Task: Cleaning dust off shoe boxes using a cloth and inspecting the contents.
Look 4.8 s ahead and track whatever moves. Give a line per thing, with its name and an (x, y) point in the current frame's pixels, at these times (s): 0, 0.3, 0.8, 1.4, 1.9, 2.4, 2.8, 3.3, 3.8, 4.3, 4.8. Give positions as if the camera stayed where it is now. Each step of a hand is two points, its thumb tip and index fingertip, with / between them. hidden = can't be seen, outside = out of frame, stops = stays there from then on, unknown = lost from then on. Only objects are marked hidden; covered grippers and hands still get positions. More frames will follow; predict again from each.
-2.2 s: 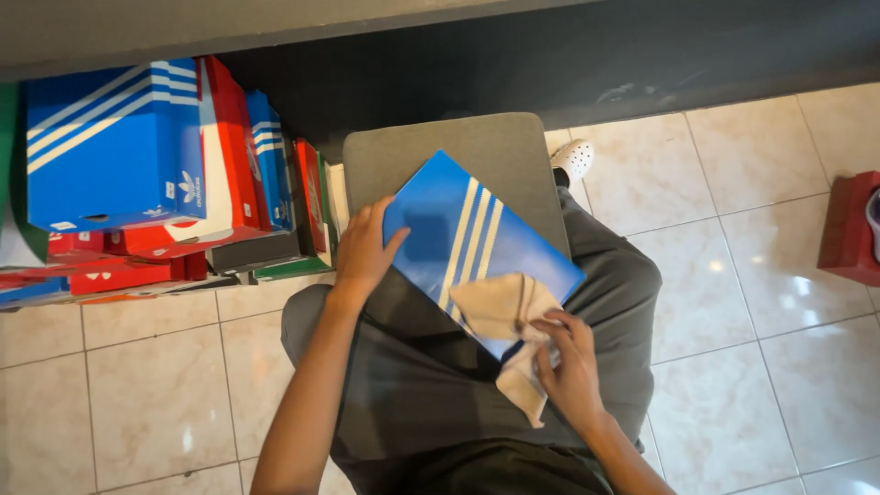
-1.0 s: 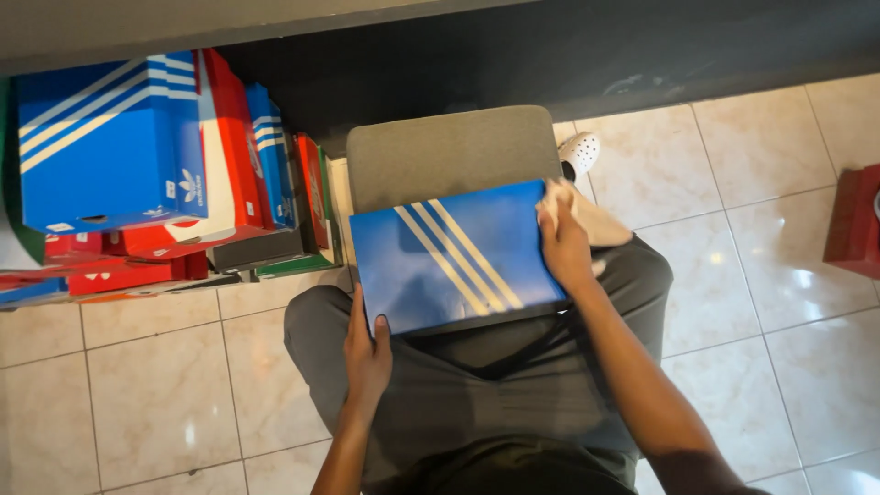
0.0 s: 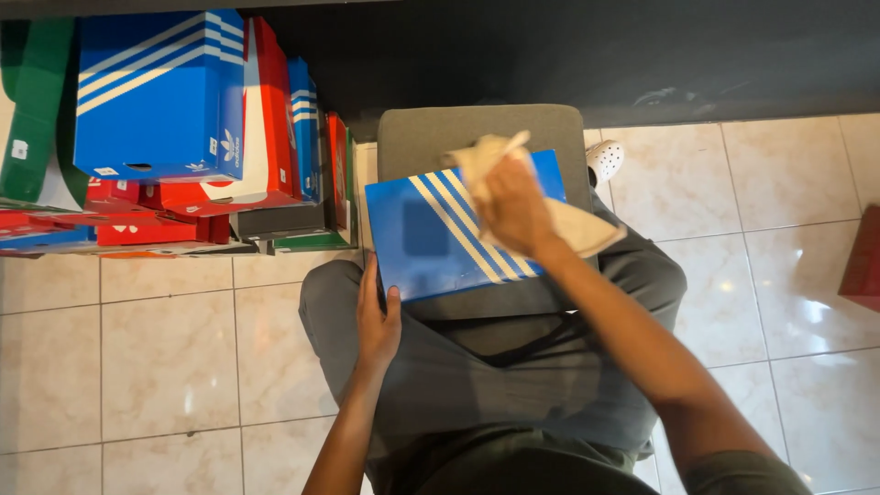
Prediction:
blue Adidas shoe box: (467, 227) (469, 225) (470, 225) (473, 218) (479, 225) (478, 252) (477, 250) (481, 248) (484, 243) stops
beige cloth: (523, 197) (526, 207) (446, 213) (443, 250) (537, 192) (539, 262) (520, 190) (448, 243) (495, 175) (471, 245) (543, 266)
left hand: (393, 285)/(372, 253) (391, 284)/(373, 250) (387, 282)/(370, 253) (378, 277)/(369, 266) (389, 283)/(399, 273) (432, 286)/(412, 242) (430, 285)/(412, 240) (424, 288)/(411, 258) (464, 348)/(431, 293) stops
right hand: (473, 201)/(485, 185) (505, 256)/(511, 232) (426, 226)/(421, 219) (435, 275)/(431, 267) (513, 179)/(529, 186) (511, 221)/(528, 235) (495, 187)/(513, 191) (430, 277)/(437, 260) (474, 193)/(485, 172) (448, 274)/(458, 265) (533, 248)/(537, 256)

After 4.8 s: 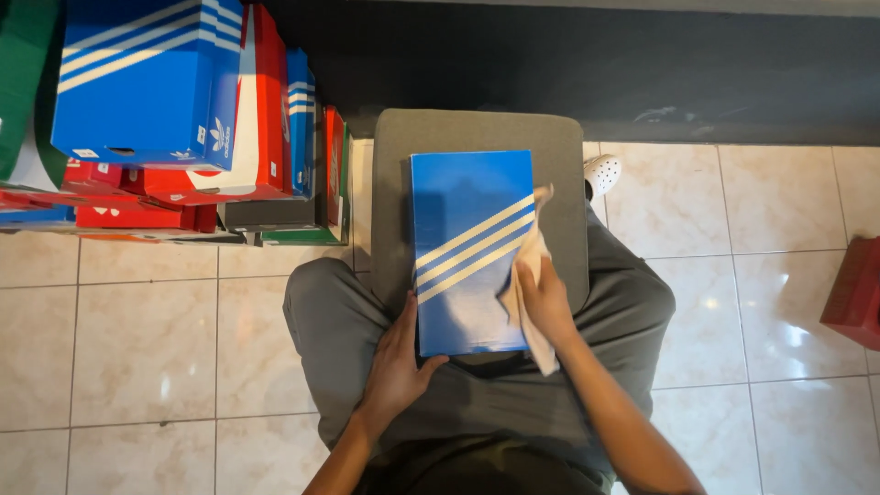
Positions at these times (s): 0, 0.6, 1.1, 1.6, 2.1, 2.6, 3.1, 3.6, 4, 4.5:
blue Adidas shoe box: (474, 253) (475, 252) (475, 249) (477, 253) (475, 271) (488, 253) (460, 267) (459, 269) (462, 267) (469, 264)
beige cloth: (531, 282) (523, 201) (538, 303) (466, 181) (579, 270) (579, 288) (547, 319) (532, 274) (489, 262) (448, 219)
left hand: (447, 356)/(411, 299) (445, 352)/(409, 297) (444, 350)/(412, 294) (441, 375)/(440, 371) (419, 331)/(391, 295) (419, 258)/(385, 210) (392, 285)/(350, 267) (437, 306)/(405, 270) (412, 291)/(405, 267) (397, 302)/(412, 290)
right hand: (522, 263)/(525, 271) (520, 173)/(518, 174) (519, 323)/(534, 305) (431, 206)/(445, 200) (568, 226)/(575, 251) (578, 240)/(573, 227) (570, 279)/(557, 299) (507, 202)/(500, 208) (477, 281)/(468, 263) (408, 191)/(416, 194)

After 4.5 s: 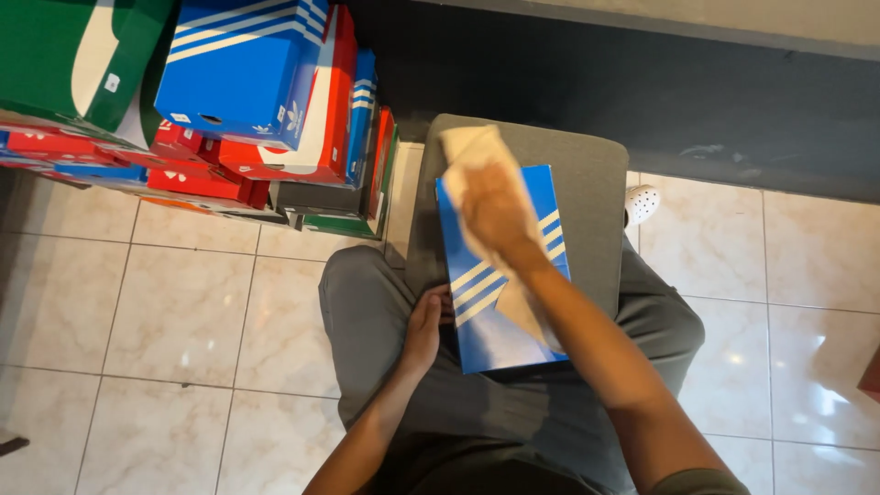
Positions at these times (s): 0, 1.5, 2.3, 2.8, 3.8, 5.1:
blue Adidas shoe box: (505, 268) (512, 267) (501, 266) (510, 273) (512, 269) (553, 271)
beige cloth: (495, 220) (497, 293) (561, 270) (579, 342) (496, 309) (735, 358)
left hand: (431, 295)/(446, 286) (446, 291)/(451, 289) (455, 292)/(452, 287) (455, 288)/(454, 283) (436, 287)/(443, 277) (498, 279)/(482, 229)
right hand: (462, 188)/(467, 193) (449, 252)/(438, 216) (541, 200)/(556, 174) (557, 267)/(570, 272) (448, 311)/(458, 289) (679, 406)/(703, 380)

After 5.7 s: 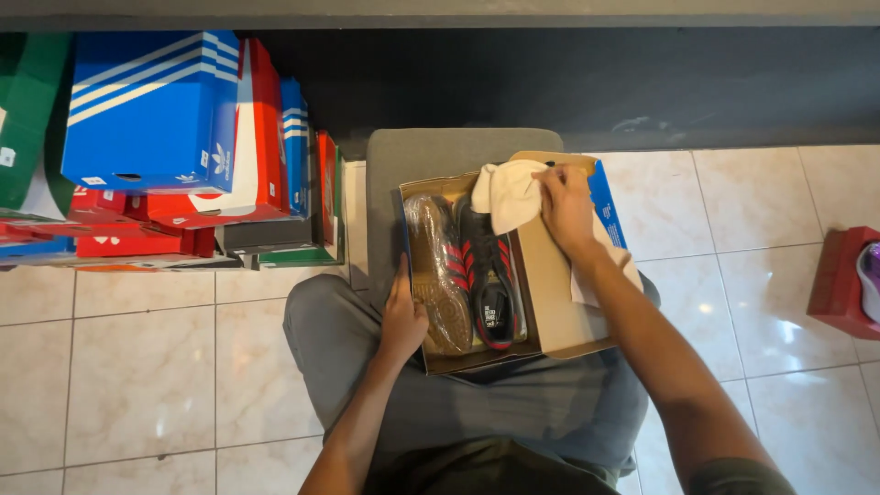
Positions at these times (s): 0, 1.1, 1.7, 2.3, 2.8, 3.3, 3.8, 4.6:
blue Adidas shoe box: (495, 267) (504, 276) (514, 281) (517, 282) (518, 281) (510, 271) (511, 271) (475, 268)
beige cloth: (529, 206) (527, 204) (602, 324) (569, 196) (610, 306) (558, 193) (689, 343) (445, 343)
left hand: (415, 309)/(405, 253) (420, 308)/(412, 256) (431, 308)/(422, 259) (427, 309)/(420, 261) (433, 309)/(427, 261) (424, 308)/(415, 261) (433, 290)/(416, 261) (373, 304)/(392, 278)
right hand: (542, 184)/(535, 177) (550, 194)/(544, 191) (617, 353)/(618, 328) (582, 198)/(583, 195) (602, 353)/(606, 332) (555, 221)/(563, 186) (736, 350)/(735, 339) (440, 343)/(419, 326)

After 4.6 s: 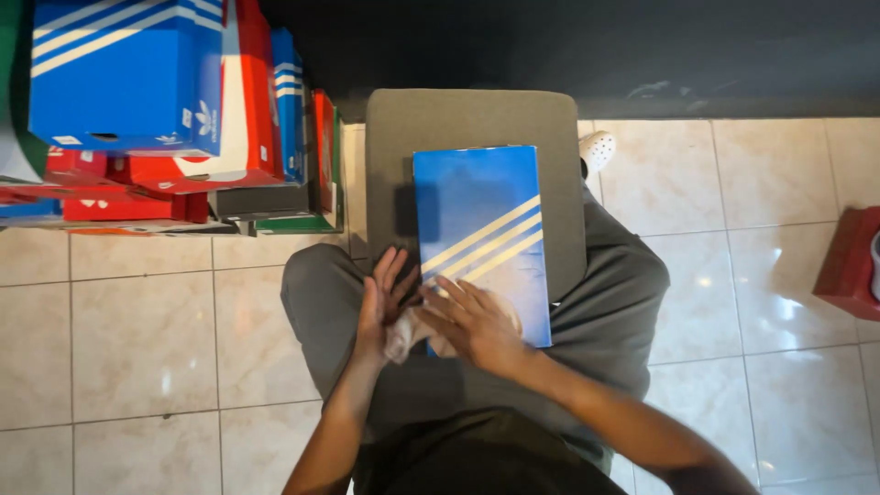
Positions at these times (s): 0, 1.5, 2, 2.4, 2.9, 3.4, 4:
blue Adidas shoe box: (481, 247) (495, 253) (509, 250) (499, 240) stops
beige cloth: (447, 325) (518, 180) (579, 252) (459, 157) (556, 209) (478, 182) (507, 351)
left hand: (372, 282)/(393, 255) (444, 323)/(443, 304) (459, 287)/(437, 242) (424, 275)/(417, 246) (370, 274)/(385, 256) (386, 274)/(393, 257) (400, 271)/(406, 255)
right hand: (442, 325)/(421, 307) (535, 189)/(538, 200) (564, 213)/(578, 213) (476, 212)/(464, 220) (506, 238)/(525, 186) (438, 200)/(426, 170) (510, 322)/(498, 319)

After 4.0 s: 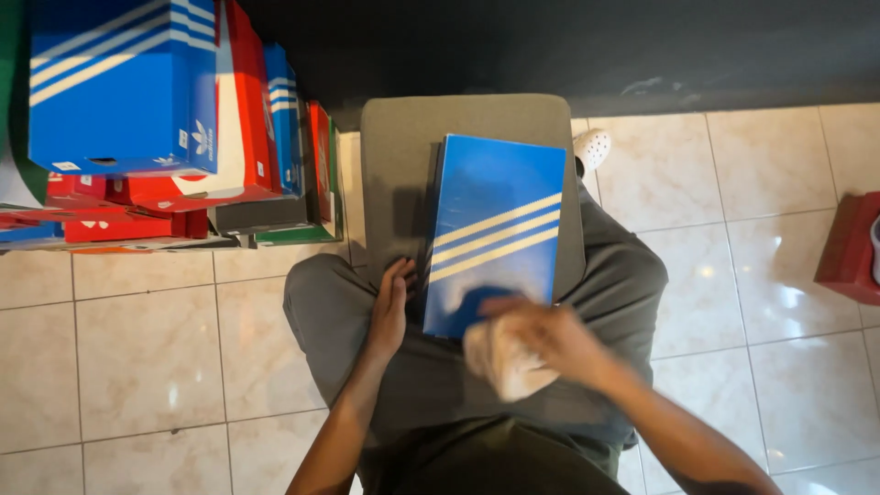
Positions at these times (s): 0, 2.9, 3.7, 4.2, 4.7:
blue Adidas shoe box: (495, 237) outside outside outside outside
beige cloth: (509, 357) (770, 77) outside outside outside
left hand: (399, 281)/(405, 264) outside outside unknown
right hand: (510, 328)/(499, 326) (680, 54)/outside outside outside outside

